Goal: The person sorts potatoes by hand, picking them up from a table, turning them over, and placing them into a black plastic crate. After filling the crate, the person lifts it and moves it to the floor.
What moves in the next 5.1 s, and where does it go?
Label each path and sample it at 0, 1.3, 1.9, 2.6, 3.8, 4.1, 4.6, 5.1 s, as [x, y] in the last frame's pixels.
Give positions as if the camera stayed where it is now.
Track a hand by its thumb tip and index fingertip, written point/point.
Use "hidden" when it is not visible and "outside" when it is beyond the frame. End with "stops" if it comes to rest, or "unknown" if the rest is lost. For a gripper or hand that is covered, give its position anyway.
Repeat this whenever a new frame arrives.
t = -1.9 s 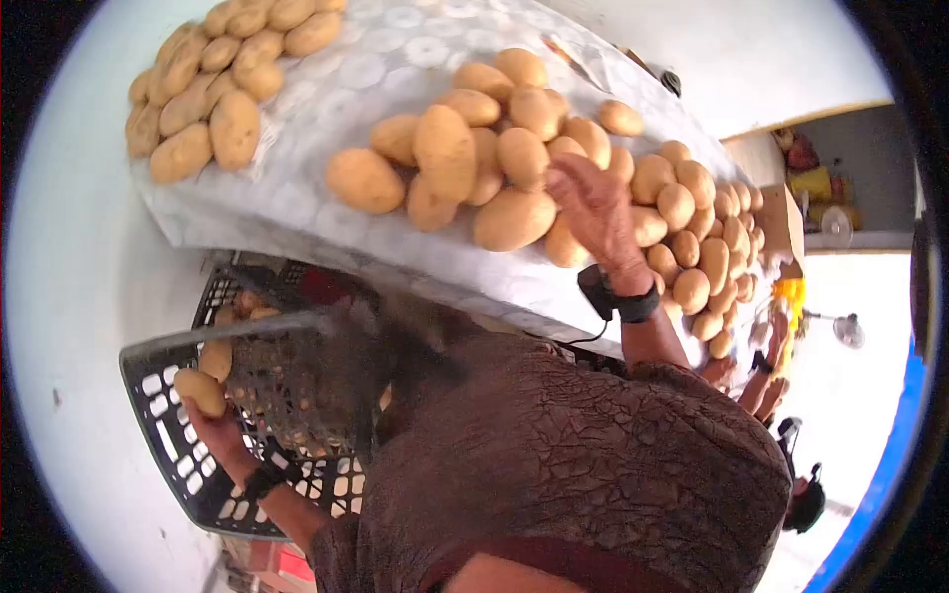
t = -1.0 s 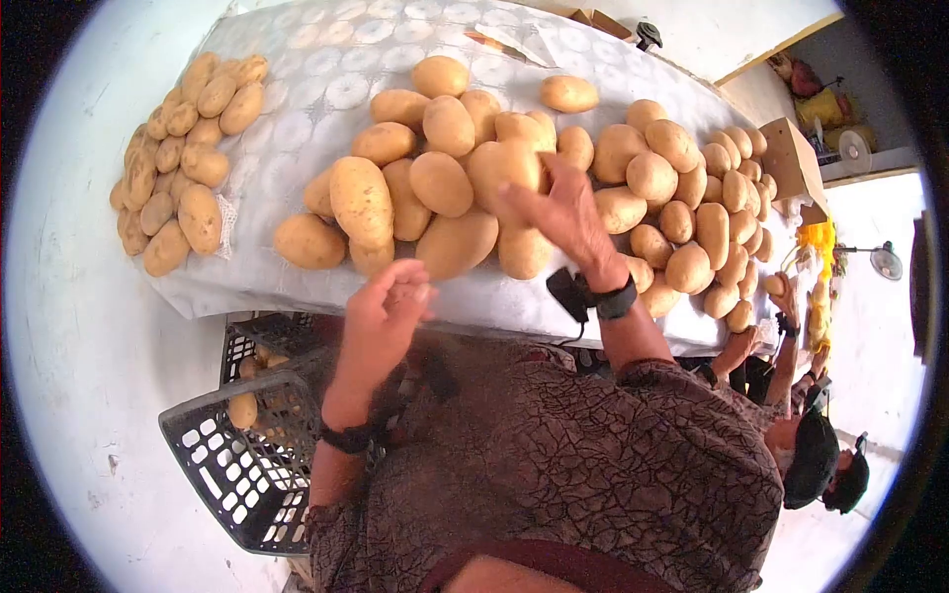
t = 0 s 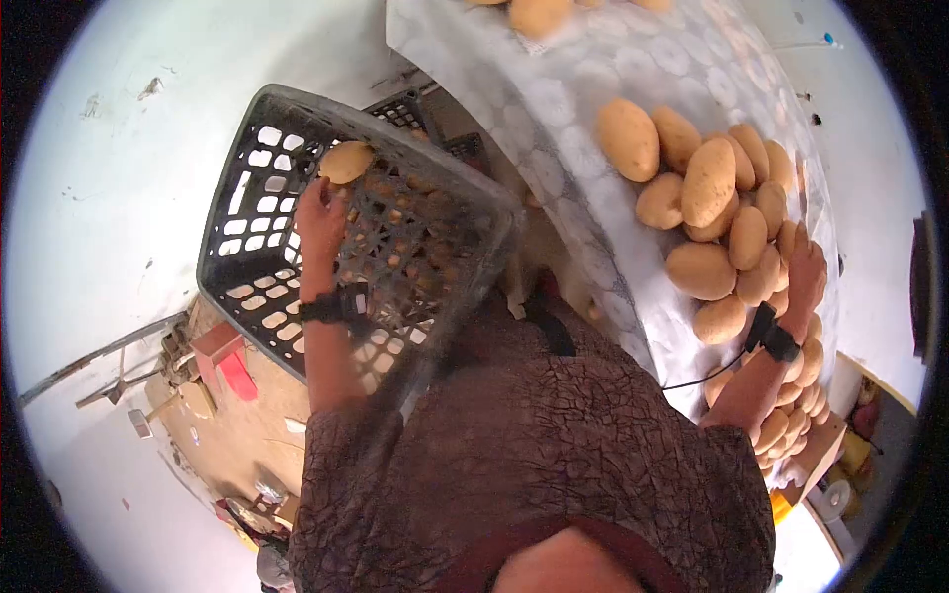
black plastic crate: [356, 245] [356, 245] [356, 245] [356, 245] [356, 245] [327, 297] [291, 364] [223, 441]
plump oval potato: [346, 162] [321, 185] [730, 367] [766, 347] hidden hidden hidden hidden
left hand: [339, 191]/[327, 179] [307, 189]/[317, 175] [721, 381]/[736, 335] [651, 287]/[668, 250] [274, 375]/[242, 382] [315, 364]/[319, 351] [254, 410]/[255, 391] [232, 521]/[222, 502]
right hand: [786, 228]/[800, 234] [801, 334]/[798, 332] [743, 395]/[736, 327] [779, 342]/[768, 353] [780, 312]/[790, 313] [689, 270]/[693, 252] [519, 277]/[527, 241] [544, 281]/[552, 256]

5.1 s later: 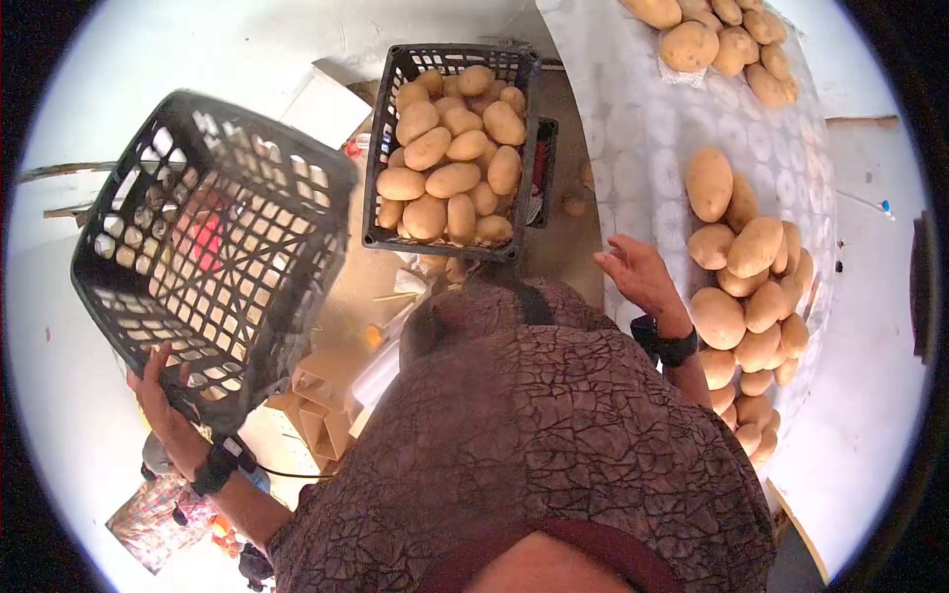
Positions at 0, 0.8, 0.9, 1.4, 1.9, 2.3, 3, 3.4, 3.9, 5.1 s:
black plastic crate: [215, 255] [357, 258] [388, 263] hidden hidden hidden hidden hidden hidden hidden
oval yellow potato: [684, 489] [684, 489] [684, 489] [684, 489] [684, 489] [684, 489] [685, 491] [685, 486] [686, 487] [666, 541]
left hand: [156, 375]/[153, 350] [343, 260]/[346, 268] [361, 249]/[361, 253] [571, 251]/[575, 242] [604, 261]/[612, 254] [613, 294]/[614, 288] [690, 433]/[695, 429] [671, 469]/[688, 476] [674, 446]/[694, 462] [666, 447]/[694, 471]
right hand: [599, 258]/[611, 242] [630, 304]/[643, 296] [638, 316]/[649, 307] [679, 379]/[679, 374] [647, 419]/[640, 427] [650, 469]/[643, 475] [685, 492]/[680, 514] [690, 485]/[685, 513] [693, 485]/[685, 513] [660, 559]/[664, 548]

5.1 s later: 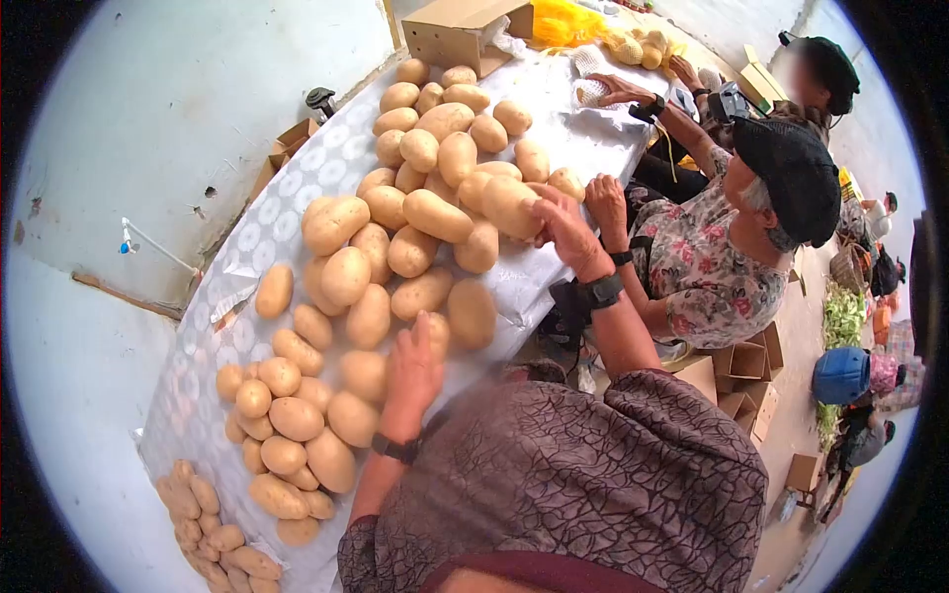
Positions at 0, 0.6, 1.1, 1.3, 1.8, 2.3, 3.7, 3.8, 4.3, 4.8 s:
oval yellow potato: [509, 205] [522, 152] [524, 154] [518, 148] [510, 142] stops
oblong yellow potato: [470, 313] [470, 313] [470, 313] [470, 313] [470, 313] [467, 313] [469, 302] [471, 301] [469, 308] [448, 325]
left hand: [439, 368]/[419, 311] [440, 370]/[419, 311] [440, 367]/[418, 310] [439, 368]/[417, 310] [440, 368]/[420, 314] [437, 365]/[417, 312] [464, 349]/[419, 305] [466, 350]/[419, 305] [430, 383]/[397, 352] [366, 462]/[333, 447]
right hand: [531, 204]/[518, 191] [519, 155]/[538, 144] [520, 163]/[541, 154] [513, 154]/[535, 143] [509, 166]/[538, 155] [463, 335]/[475, 280] [465, 327]/[476, 269] [470, 329]/[483, 272] [480, 328]/[483, 273] [419, 394]/[400, 342]

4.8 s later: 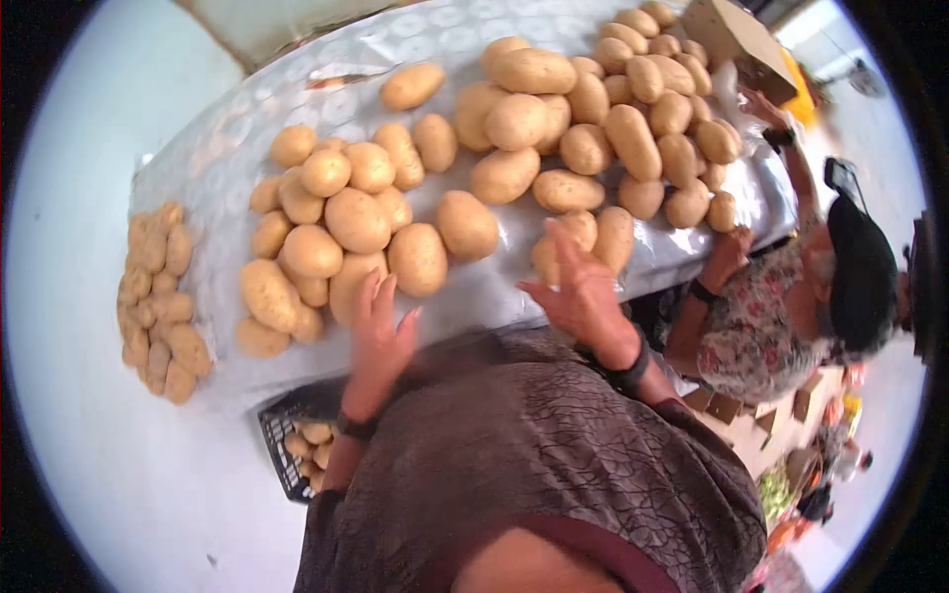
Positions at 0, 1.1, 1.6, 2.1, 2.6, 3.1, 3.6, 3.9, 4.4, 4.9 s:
oblong yellow potato: [612, 240] [620, 246] [621, 233] [614, 233] [628, 244] [730, 218] [745, 163] [735, 169] stops
left hand: [413, 313]/[393, 277] [547, 284]/[542, 228] [581, 268]/[564, 216] [572, 267]/[557, 217] [583, 272]/[569, 216] [577, 268]/[555, 217] [579, 265]/[555, 213] [573, 266]/[553, 214] [570, 265]/[548, 212] [570, 244]/[554, 228]
right hand: [529, 281]/[555, 221] [601, 276]/[635, 256] [600, 250]/[632, 245] [590, 256]/[635, 225] [631, 251]/[627, 241] [736, 234]/[735, 217] [738, 167]/[758, 175] [725, 175]/[739, 183] [729, 195]/[735, 203] [579, 251]/[580, 248]

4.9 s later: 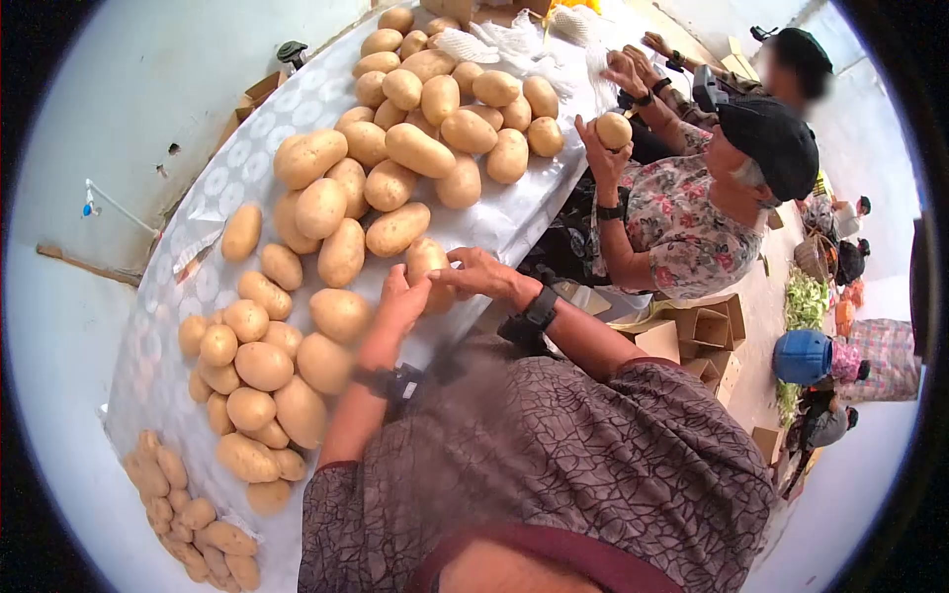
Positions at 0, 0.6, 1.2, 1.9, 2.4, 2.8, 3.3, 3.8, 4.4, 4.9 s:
oblong yellow potato: [429, 271] [480, 241] [543, 86] [505, 72] [505, 69] [505, 69] [505, 69] hidden hidden hidden
long yellow potato: [420, 150] [420, 150] [420, 150] [420, 150] [420, 150] [411, 148] [422, 153] [534, 70] [483, 48] [484, 47]
slender yellow potato: [397, 228] [397, 228] [397, 228] [397, 228] [397, 228] [405, 224] [408, 225] [406, 225] [408, 227] [416, 240]
left hand: [428, 271]/[412, 265] [453, 257]/[454, 239] [428, 221]/[426, 212] [384, 223]/[377, 211] [385, 247]/[376, 235] [408, 255]/[394, 222] [405, 253]/[394, 213] [411, 247]/[397, 210] [413, 252]/[394, 210] [419, 251]/[397, 224]
right hand: [430, 274]/[441, 266] [494, 236]/[466, 235] [541, 83]/[550, 84] [506, 68]/[513, 58] [480, 87]/[496, 64] [421, 175]/[430, 138] [429, 162]/[449, 155] [537, 71]/[534, 79] [480, 58]/[499, 51] [486, 59]/[499, 40]

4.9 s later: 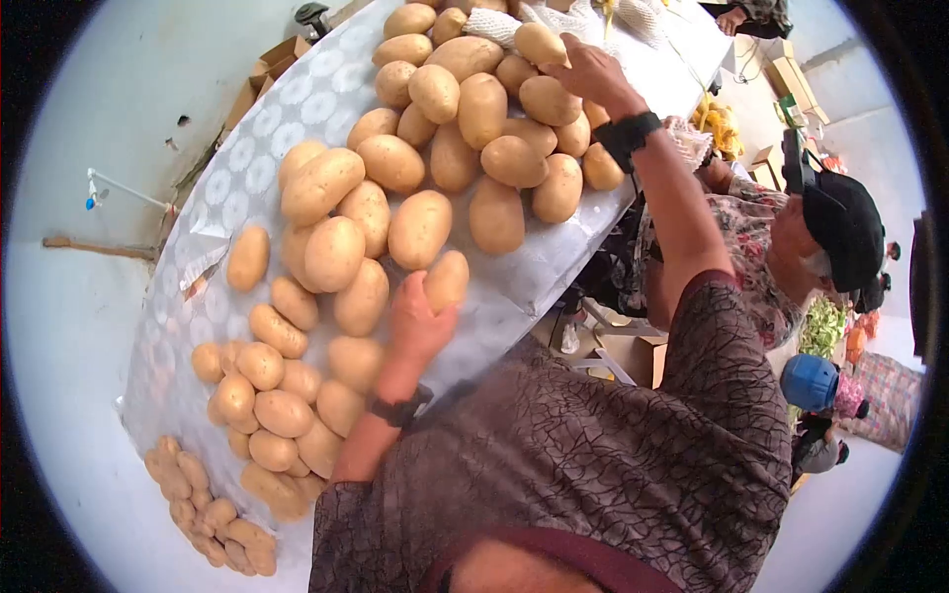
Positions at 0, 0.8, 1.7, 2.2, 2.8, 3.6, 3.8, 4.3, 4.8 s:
slender yellow potato: [445, 282] [503, 262] [522, 47] [501, 64] [511, 66] stops
large oval potato: [420, 228] [420, 228] [432, 232] [433, 232] [446, 268] [593, 212] [617, 147] [598, 93] [605, 115]
left hand: [448, 303]/[424, 270] [488, 295]/[496, 267] [441, 262]/[408, 215] [436, 259]/[410, 213] [425, 283]/[432, 253] [451, 307]/[437, 272] [382, 303]/[370, 280] [366, 329]/[337, 308] [378, 316]/[338, 289]
right hand: [544, 66]/[561, 41] [502, 301]/[504, 244] [514, 67]/[539, 46] [495, 76]/[517, 46] [490, 301]/[491, 256] [615, 215]/[588, 212] [620, 141]/[614, 148] [586, 108]/[617, 103] [604, 131]/[642, 111]

